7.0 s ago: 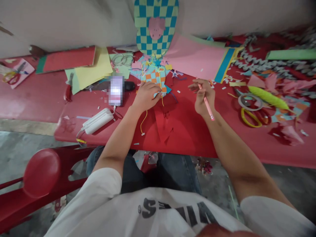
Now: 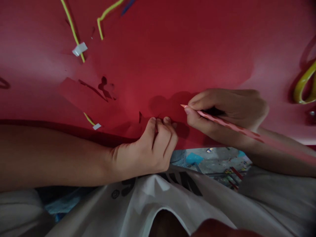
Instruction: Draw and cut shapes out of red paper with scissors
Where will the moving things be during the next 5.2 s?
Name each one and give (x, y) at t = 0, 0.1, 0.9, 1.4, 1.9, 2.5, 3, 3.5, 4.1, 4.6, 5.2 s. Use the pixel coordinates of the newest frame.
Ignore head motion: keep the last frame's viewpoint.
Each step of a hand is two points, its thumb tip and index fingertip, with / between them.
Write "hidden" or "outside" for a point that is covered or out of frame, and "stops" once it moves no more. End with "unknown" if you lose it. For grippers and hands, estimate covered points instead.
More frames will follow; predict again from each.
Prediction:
pink pencil: (238, 129) (238, 129) (241, 129) (243, 127) (238, 128) (235, 135) (234, 132) (235, 130) (229, 136) (267, 97) (314, 48)
left hand: (165, 133)/(170, 123) (166, 133)/(170, 123) (166, 133)/(171, 122) (165, 130)/(171, 121) (165, 131)/(170, 122) (165, 134)/(170, 122) (164, 133)/(170, 122) (165, 134)/(170, 122) (165, 134)/(171, 121) (164, 132)/(171, 122) (167, 142)/(176, 124)
right hand: (189, 106)/(198, 119) (189, 106)/(197, 119) (193, 106)/(200, 119) (191, 109)/(199, 118) (186, 109)/(192, 120) (182, 115)/(194, 125) (184, 112)/(192, 124) (181, 107)/(193, 123) (178, 114)/(183, 124) unknown

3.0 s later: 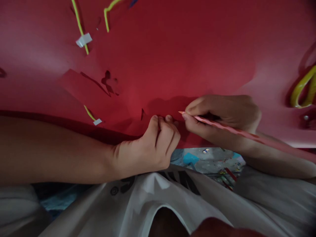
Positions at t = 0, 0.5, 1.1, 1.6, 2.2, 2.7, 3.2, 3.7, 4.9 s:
pink pencil: (236, 132) (238, 130) (231, 136) (271, 101) outside (287, 62) stops
yellow and red handled scissors: (304, 87) (304, 87) (304, 87) (304, 87) (304, 87) (304, 87) (304, 87) outside hidden
large red paper sheet: (165, 76) (165, 76) (165, 76) (165, 76) (165, 76) (164, 75) (174, 67) (183, 65) outside
left hand: (166, 131)/(172, 120) (166, 132)/(172, 120) (167, 132)/(173, 120) (166, 130)/(173, 120) (167, 141)/(178, 123) (138, 77)/(112, 28) (135, 72)/outside (147, 85)/(140, 84) unknown
right hand: (188, 111)/(195, 123) (185, 106)/(196, 122) (181, 112)/(186, 123) unknown

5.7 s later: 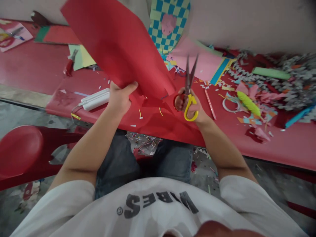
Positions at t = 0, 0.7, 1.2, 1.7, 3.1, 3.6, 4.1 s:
yellow and red handled scissors: (188, 91) (174, 108) (174, 105) (174, 103) (209, 132) (185, 157) (166, 176)
large red paper sheet: (121, 49) (132, 57) (138, 61) (136, 63) (204, 97) (183, 120) (189, 118)
left hand: (139, 83)/(132, 74) (142, 90)/(130, 82) (145, 92)/(135, 82) (146, 91)/(137, 84) (175, 123)/(166, 125) (166, 133)/(165, 128) (166, 128)/(167, 125)
right hand: (194, 109)/(180, 96) (179, 125)/(169, 110) (174, 120)/(168, 109) (171, 116)/(169, 110) (187, 124)/(198, 122) unknown

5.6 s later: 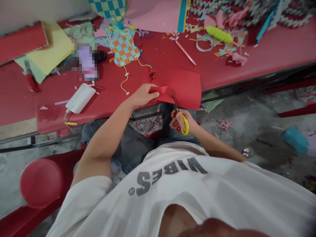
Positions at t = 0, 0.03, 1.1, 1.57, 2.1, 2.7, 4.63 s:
yellow and red handled scissors: (178, 111) (178, 111) (178, 100) (217, 78) (199, 73) (185, 69) outside
large red paper sheet: (178, 86) (178, 86) (180, 75) (183, 78) (186, 87) (178, 91) (193, 48)
left hand: (159, 94)/(161, 93) (159, 94)/(161, 93) (161, 85)/(163, 84) unknown
right hand: (175, 112)/(173, 117) (175, 112)/(173, 117) (175, 101)/(174, 106) (195, 87)/(203, 84) unknown

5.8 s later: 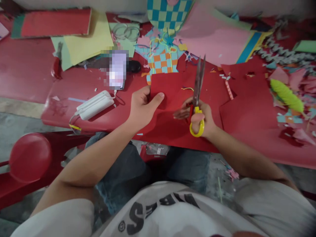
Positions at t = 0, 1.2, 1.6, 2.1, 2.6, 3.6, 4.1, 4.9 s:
yellow and red handled scissors: (197, 102) (180, 115) (181, 113) (183, 114) (182, 114) (180, 115) stops
small red paper piece: (167, 92) (159, 98) (159, 94) (159, 93) (155, 91) (152, 92) (152, 92) (154, 95)
left hand: (167, 91)/(160, 98) (157, 100)/(143, 104) (151, 84)/(147, 89) (168, 98)/(162, 100) (166, 96)/(159, 103) (158, 91)/(149, 96) (158, 92)/(152, 96) (159, 95)/(154, 97)
right hand: (193, 118)/(184, 107) (176, 129)/(174, 124) (179, 128)/(174, 125) (181, 127)/(174, 125) (181, 128)/(174, 125) (176, 129)/(176, 126) (174, 131)/(177, 128) (176, 129)/(176, 128)

